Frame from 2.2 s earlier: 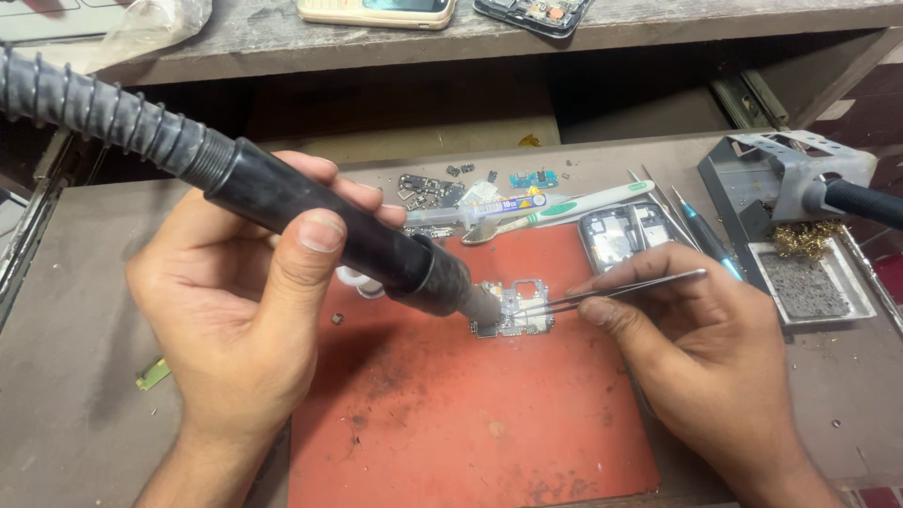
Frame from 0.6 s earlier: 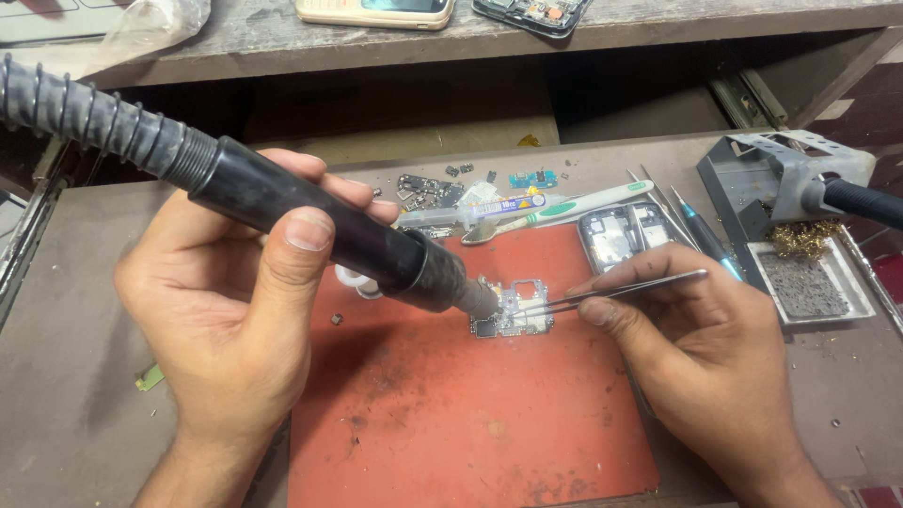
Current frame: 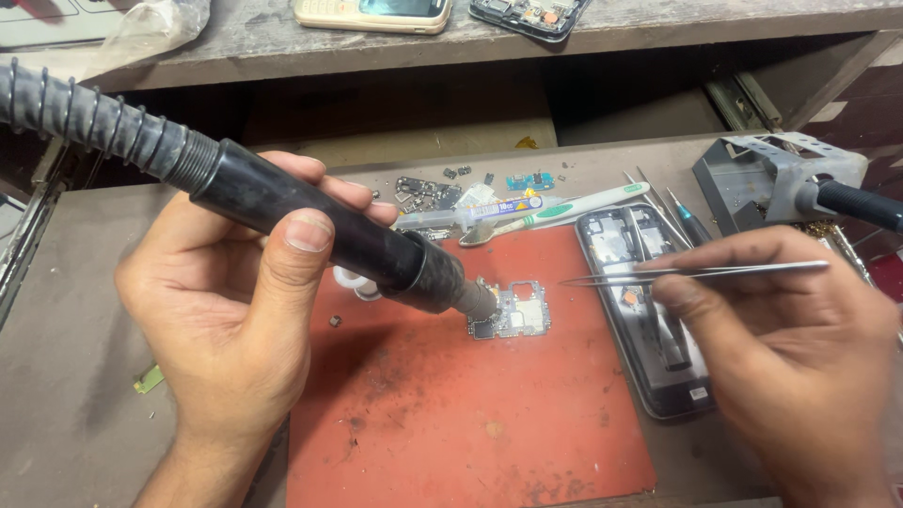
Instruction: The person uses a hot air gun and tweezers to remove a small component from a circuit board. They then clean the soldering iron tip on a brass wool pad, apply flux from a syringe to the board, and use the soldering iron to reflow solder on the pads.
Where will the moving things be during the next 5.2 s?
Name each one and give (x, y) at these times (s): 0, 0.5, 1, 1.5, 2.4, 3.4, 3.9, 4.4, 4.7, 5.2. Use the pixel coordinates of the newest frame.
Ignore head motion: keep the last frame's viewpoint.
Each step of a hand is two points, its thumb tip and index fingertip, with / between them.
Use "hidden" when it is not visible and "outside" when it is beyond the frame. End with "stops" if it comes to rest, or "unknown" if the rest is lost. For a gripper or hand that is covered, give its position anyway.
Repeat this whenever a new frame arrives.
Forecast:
black hot air gun: (347, 238) (349, 240) (348, 239) (343, 235) (351, 244) (349, 244) (333, 230) (315, 222) (317, 225) (311, 232)
metal tweezers: (691, 274) (672, 281) (674, 277) (667, 281) (606, 296) (608, 295) (669, 261) (662, 265) (676, 262) (601, 298)
left hand: (315, 214)/(318, 184) (321, 217)/(318, 188) (317, 216)/(315, 186) (312, 216)/(311, 182) (321, 220)/(317, 187) (321, 217)/(317, 185) (302, 214)/(297, 181) (274, 207)/(275, 176) stops
right hand: (672, 278)/(688, 257) (650, 291)/(659, 267) (647, 289)/(659, 267) (636, 291)/(649, 261) (592, 313)/(595, 287) (594, 310)/(600, 283) (649, 272)/(663, 250) (642, 272)/(653, 254) (652, 273)/(667, 246) (583, 313)/(587, 284)

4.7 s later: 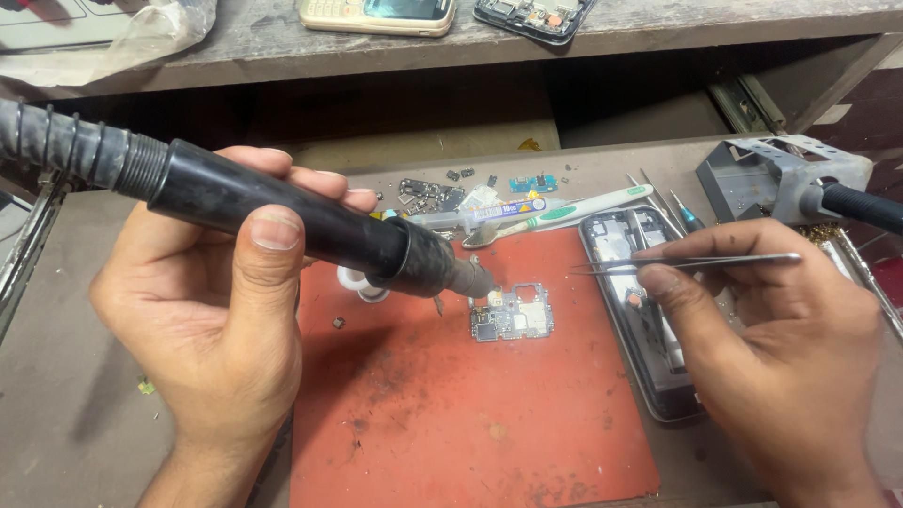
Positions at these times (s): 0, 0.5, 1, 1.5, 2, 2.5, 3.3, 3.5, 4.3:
black hot air gun: (322, 227) (316, 234) (328, 241) (334, 245) (336, 246) stops
metal tweezers: (683, 264) (606, 300) (588, 302) (584, 301) (585, 298) (586, 293) stops
left hand: (286, 213)/(282, 178) (279, 212)/(282, 183) (296, 217)/(295, 186) (303, 221)/(303, 191) (307, 217)/(305, 189) stops
right hand: (658, 275)/(673, 248) (588, 315)/(592, 286) (569, 316)/(580, 290) (570, 314)/(577, 290) (571, 313)/(579, 289) (578, 306)/(583, 277) stops

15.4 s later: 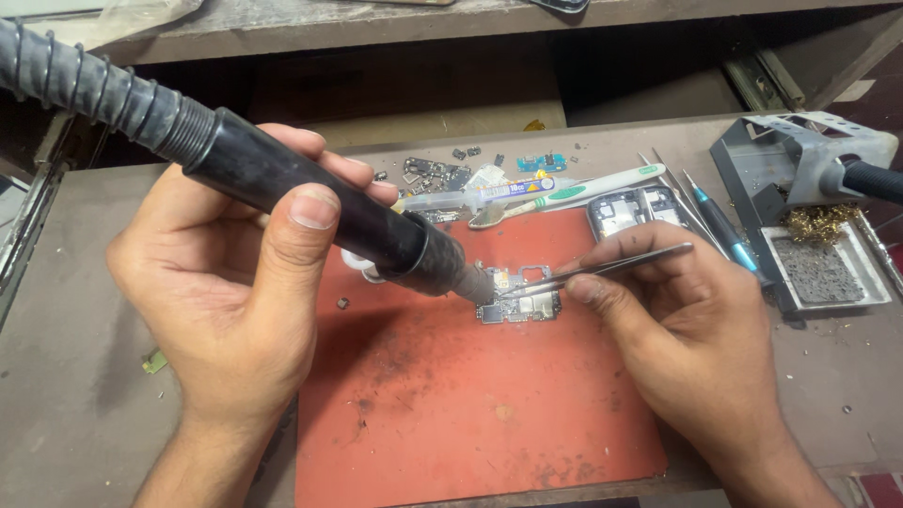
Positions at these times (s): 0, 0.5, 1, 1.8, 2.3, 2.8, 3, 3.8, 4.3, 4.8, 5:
metal tweezers: (594, 272) (593, 273) (595, 273) (594, 273) (595, 273) (601, 271) (612, 266) (664, 242) (688, 237) (608, 265) (588, 270)
left hand: (321, 191)/(314, 161) (320, 190)/(311, 162) (317, 185)/(310, 160) (318, 186)/(312, 158) (318, 189)/(312, 160) (313, 186)/(307, 157) (313, 182)/(307, 154) (313, 185)/(306, 154) (311, 180)/(305, 156) (298, 176)/(294, 148) (302, 178)/(297, 154)
right hand: (584, 286)/(594, 259) (582, 286)/(590, 259) (583, 287)/(590, 260) (579, 289)/(589, 262) (582, 288)/(589, 260) (589, 282)/(600, 254) (597, 277)/(609, 250) (642, 251)/(654, 228) (659, 247)/(671, 226) (581, 283)/(595, 255) (571, 287)/(583, 260)

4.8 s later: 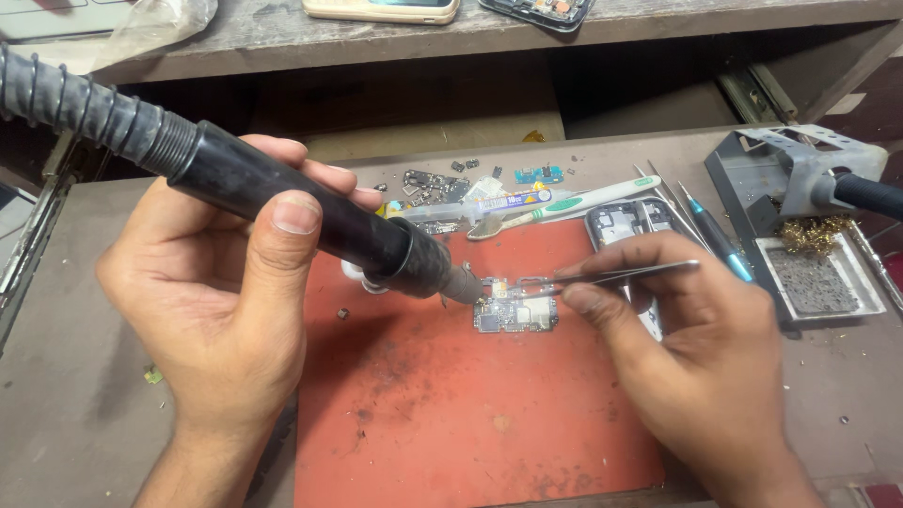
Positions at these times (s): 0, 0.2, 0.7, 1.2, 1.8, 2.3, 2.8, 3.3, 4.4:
metal tweezers: (604, 277) (585, 281) (582, 281) (583, 282) (616, 270) (666, 250) (661, 249) (702, 251) (619, 287)
right hand: (578, 294)/(592, 266) (569, 298)/(580, 272) (569, 296)/(577, 271) (569, 296)/(576, 272) (600, 281)/(612, 254) (645, 257)/(655, 237) (639, 258)/(655, 238) (664, 253)/(686, 230) (598, 300)/(604, 272)

